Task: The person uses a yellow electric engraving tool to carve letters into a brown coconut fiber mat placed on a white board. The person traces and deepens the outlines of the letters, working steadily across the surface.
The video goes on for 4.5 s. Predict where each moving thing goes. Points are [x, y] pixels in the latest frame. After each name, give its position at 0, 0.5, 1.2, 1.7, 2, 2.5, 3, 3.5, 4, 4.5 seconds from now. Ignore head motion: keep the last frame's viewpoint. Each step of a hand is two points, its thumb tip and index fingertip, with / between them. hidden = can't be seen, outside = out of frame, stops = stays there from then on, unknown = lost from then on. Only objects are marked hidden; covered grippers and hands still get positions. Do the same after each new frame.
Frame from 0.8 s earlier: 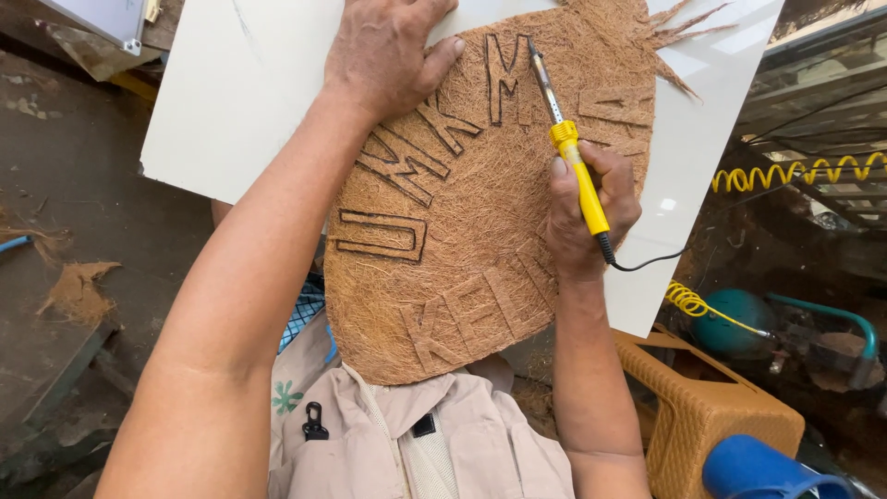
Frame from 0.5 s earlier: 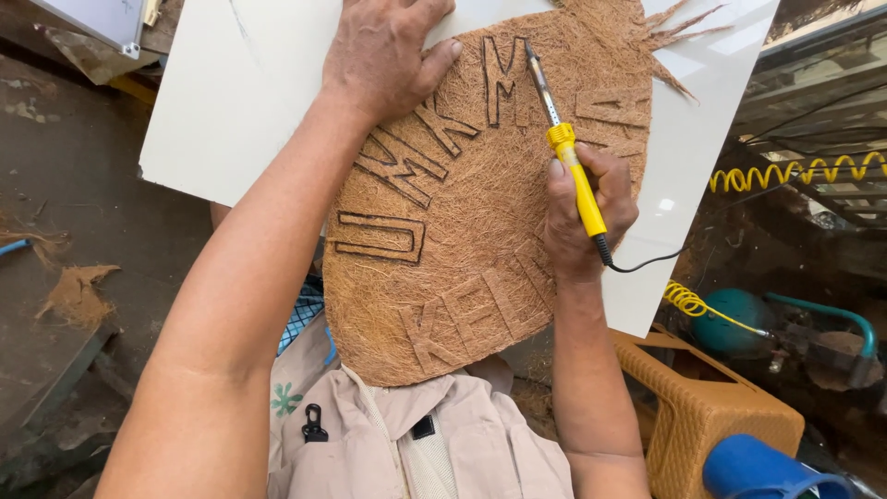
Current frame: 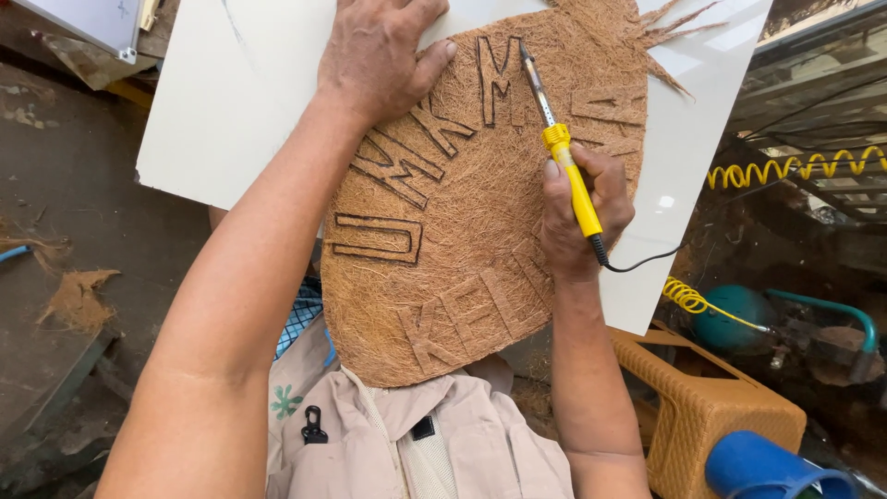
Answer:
yellow electric engraving tool: [561, 152] [562, 155] [563, 156] [563, 156] [562, 157] [562, 159] [562, 160] [562, 161] [565, 162] [574, 168]
right hand: [555, 164]/[573, 152] [554, 165]/[572, 156] [556, 167]/[575, 158] [556, 168]/[576, 161] [554, 169]/[576, 161] [555, 169]/[576, 164] [555, 171]/[575, 164] [555, 173]/[576, 166] [560, 173]/[578, 164] [575, 182]/[587, 169]

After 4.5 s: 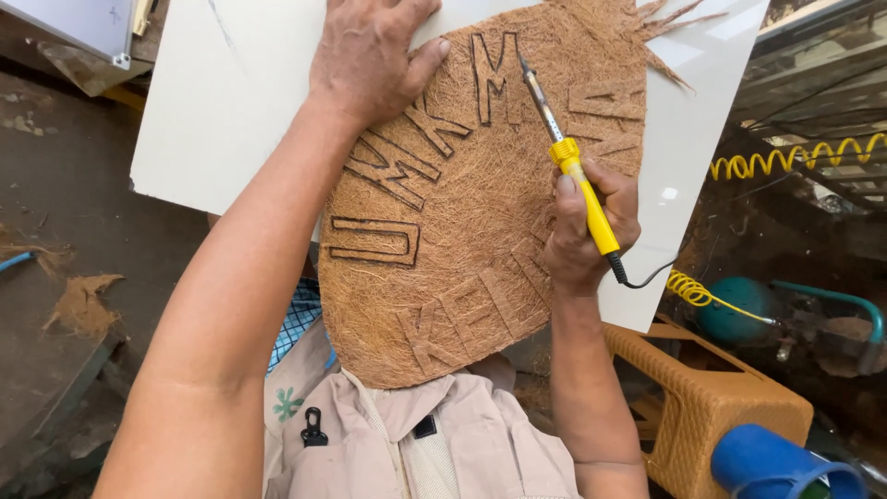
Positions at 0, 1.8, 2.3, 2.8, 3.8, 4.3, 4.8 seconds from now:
yellow electric engraving tool: [572, 166] [560, 170] [559, 169] [559, 170] [572, 184] stops
right hand: [573, 180]/[585, 167] [556, 182]/[573, 172] [553, 182]/[574, 174] [554, 182]/[573, 174] [571, 199]/[587, 187] [563, 194]/[579, 184] [564, 196]/[582, 185]

